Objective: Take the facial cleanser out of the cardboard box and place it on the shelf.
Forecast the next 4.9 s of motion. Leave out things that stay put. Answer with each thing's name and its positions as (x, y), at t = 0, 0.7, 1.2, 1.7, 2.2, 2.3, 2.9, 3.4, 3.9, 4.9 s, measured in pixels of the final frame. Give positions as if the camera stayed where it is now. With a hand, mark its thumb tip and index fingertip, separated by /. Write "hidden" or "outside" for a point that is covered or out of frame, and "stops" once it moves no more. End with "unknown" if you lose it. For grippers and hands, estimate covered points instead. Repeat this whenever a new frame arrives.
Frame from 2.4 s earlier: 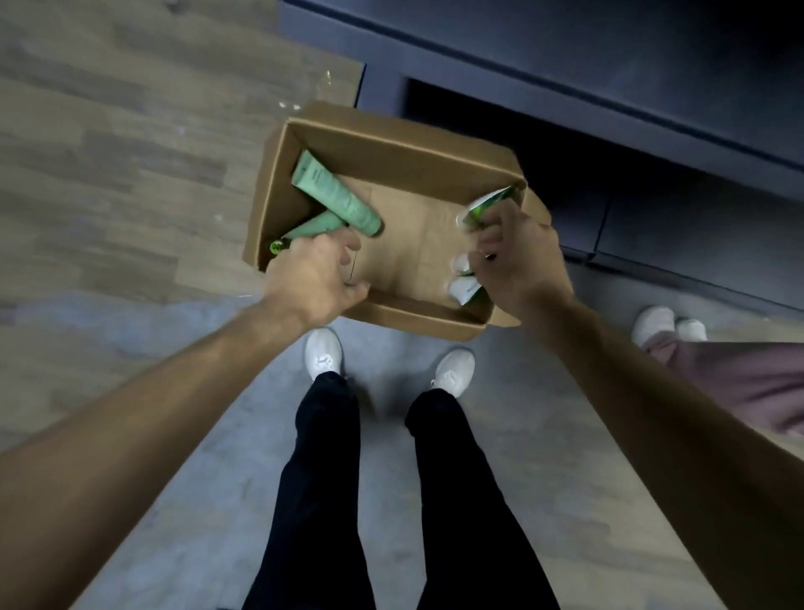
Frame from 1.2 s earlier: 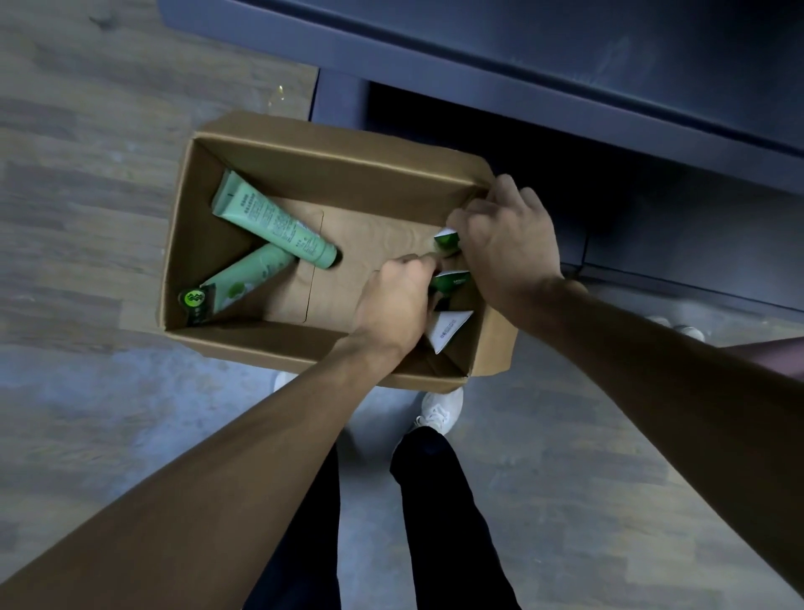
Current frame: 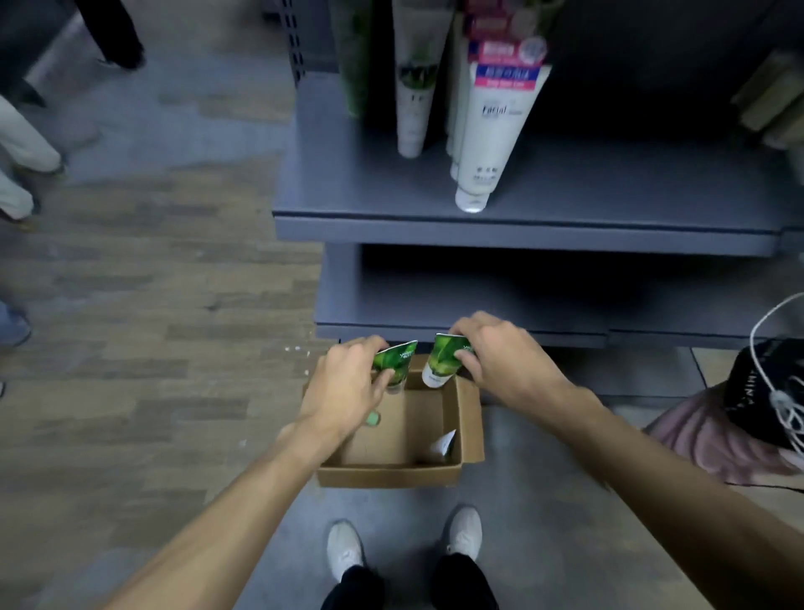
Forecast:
dark green cleanser tube with white cap: (443, 358) (578, 187) (615, 129) (612, 122) (594, 109) (588, 102) (541, 76) (531, 71) (533, 67) (606, 21)
dark green cleanser tube with white cap: (396, 362) (504, 192) (620, 144) (634, 136) (628, 125) (631, 120) (621, 111) (612, 100) (615, 106) (595, 121)
left hand: (389, 364)/(387, 346) (482, 199)/(466, 192) (575, 160)/(555, 158) (582, 161)/(575, 159) (589, 150)/(576, 145) (592, 145)/(581, 137) (591, 135)/(566, 137) (585, 127)/(565, 125) (588, 126)/(572, 117) (578, 143)/(563, 126)
right hand: (457, 348)/(451, 334) (603, 160)/(590, 140) (630, 105)/(615, 91) (615, 117)/(605, 86) (574, 147)/(585, 122) (570, 139)/(581, 111) (534, 89)/(550, 66) (532, 76)/(548, 50) (532, 78)/(545, 49) (555, 181)/(563, 165)

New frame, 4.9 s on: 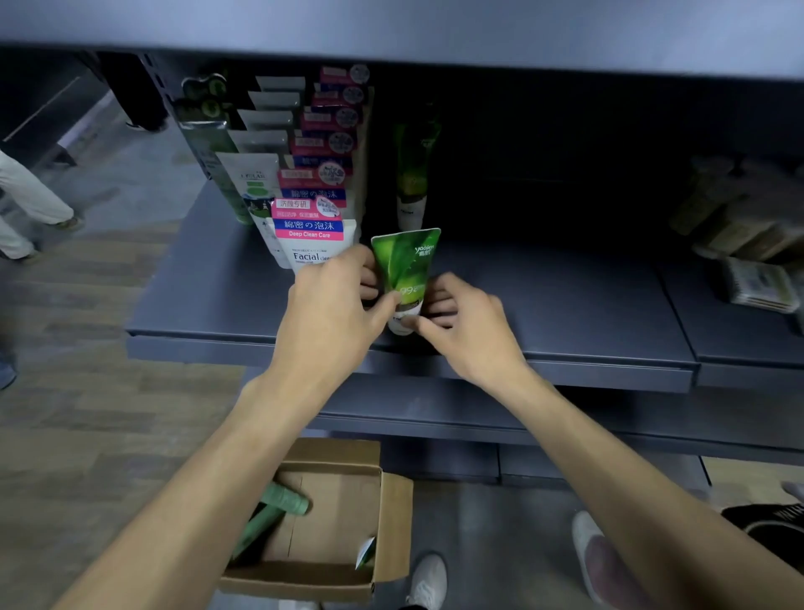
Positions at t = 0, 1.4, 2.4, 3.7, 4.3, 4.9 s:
dark green cleanser tube with white cap: (406, 277) (410, 201) (397, 195) stops
dark green cleanser tube with white cap: (366, 552) (366, 552) (366, 552) (366, 552) (366, 552) (343, 540)
pale green cleanser tube: (256, 529) (256, 529) (256, 529) hidden hidden (266, 511)
left hand: (400, 294)/(383, 275) (399, 305)/(398, 275) (312, 338)/(312, 302) (212, 536)/(221, 503) (274, 560)/(278, 540) (262, 551)/(262, 525)
right hand: (404, 318)/(417, 299) (409, 226)/(425, 221) (394, 269)/(420, 242) (322, 514)/(341, 470) (354, 556)/(347, 522) (342, 541)/(336, 529)

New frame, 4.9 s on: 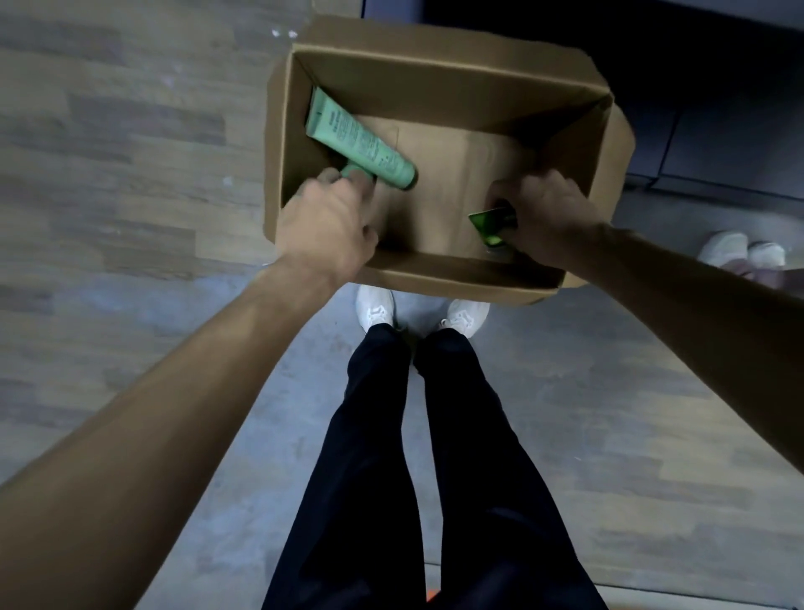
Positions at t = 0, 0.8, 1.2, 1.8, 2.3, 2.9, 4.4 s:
dark green cleanser tube with white cap: (490, 226) (481, 220) (481, 215) (641, 29) hidden hidden hidden
pale green cleanser tube: (353, 172) (381, 194) (384, 188) hidden hidden hidden hidden
left hand: (369, 226)/(361, 187) (358, 205)/(369, 172) (383, 194)/(367, 174) outside unknown
right hand: (503, 226)/(491, 208) (486, 231)/(485, 201) (485, 221)/(493, 192) (722, 44)/outside unknown

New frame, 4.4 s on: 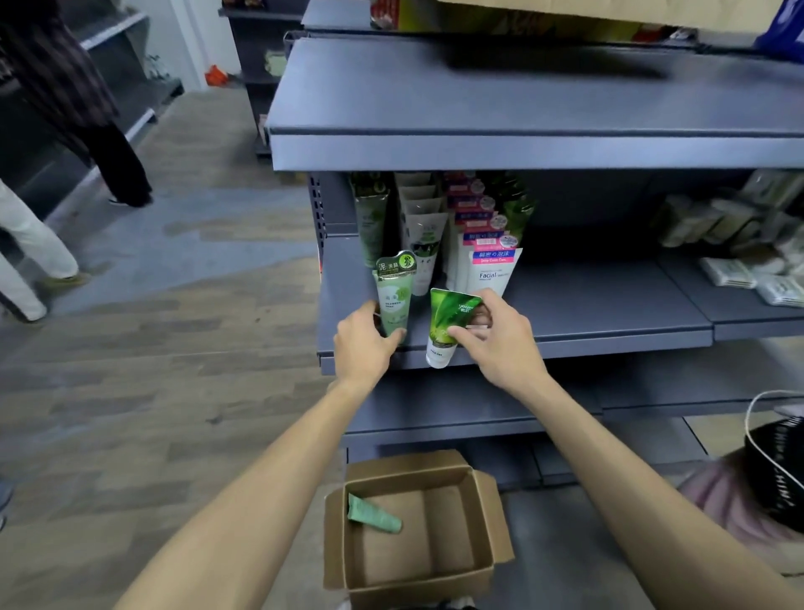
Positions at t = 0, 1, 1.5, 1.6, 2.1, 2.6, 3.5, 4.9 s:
dark green cleanser tube with white cap: (447, 326) (430, 302) (426, 305) (425, 305) (426, 303) (425, 304) (495, 339) (544, 278)
pale green cleanser tube: (394, 294) (376, 239) stops
left hand: (402, 330)/(385, 319) (379, 270)/(368, 264) (377, 264)/(365, 261) (377, 264)/(364, 261) (378, 273)/(359, 265) (387, 331)/(380, 311) (456, 363)/(450, 341) (545, 317)/(536, 298)
right hand: (450, 330)/(461, 313) (433, 304)/(441, 281) (429, 307)/(436, 285) (428, 307)/(436, 285) (430, 304)/(439, 284) (422, 313)/(432, 296) (497, 347)/(500, 324) (546, 285)/(554, 270)

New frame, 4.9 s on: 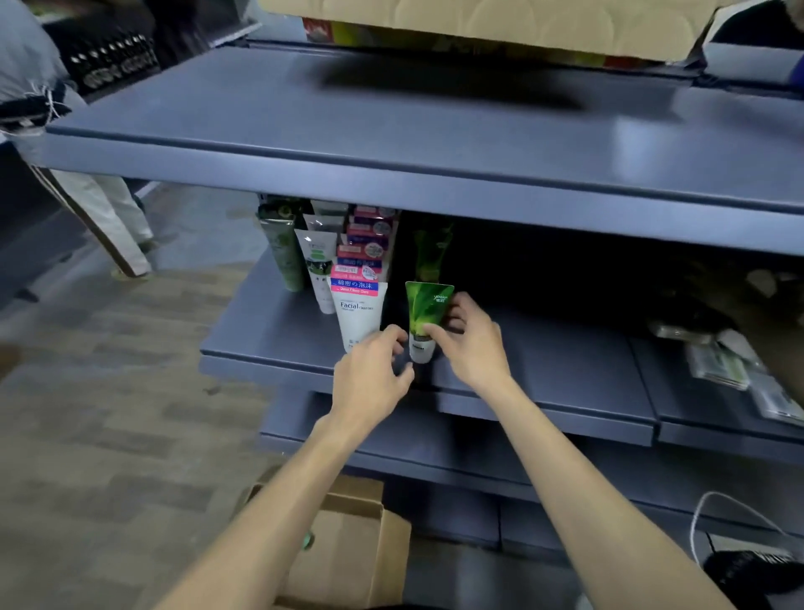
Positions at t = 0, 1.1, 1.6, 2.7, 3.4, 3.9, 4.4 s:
dark green cleanser tube with white cap: (426, 319) (424, 282) (425, 283) (417, 291) stops
left hand: (408, 363)/(406, 341) (417, 344)/(412, 322) (410, 349)/(407, 325) (303, 402)/(307, 377) (209, 468)/(214, 440) (241, 527)/(246, 496) (267, 566)/(274, 540)
right hand: (425, 328)/(437, 313) (425, 283)/(446, 265) (424, 286)/(437, 285) (374, 367)/(389, 351) (281, 465)/(295, 443) (313, 511)/(328, 487) (320, 540)/(327, 518)

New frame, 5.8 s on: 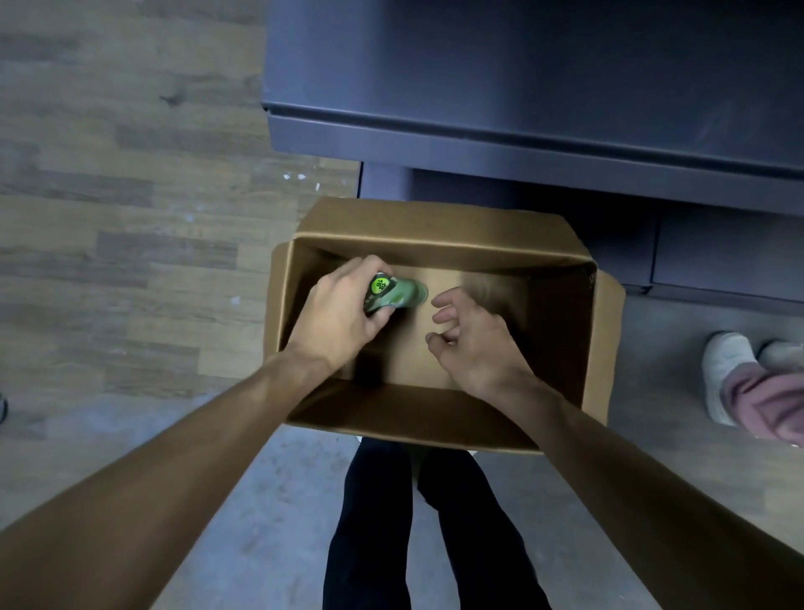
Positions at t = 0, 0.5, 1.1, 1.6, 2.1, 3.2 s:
pale green cleanser tube: (396, 292) (417, 293) hidden hidden hidden hidden
left hand: (391, 308)/(389, 278) (402, 306)/(410, 281) unknown
right hand: (429, 334)/(431, 304) (412, 315)/(423, 280) unknown

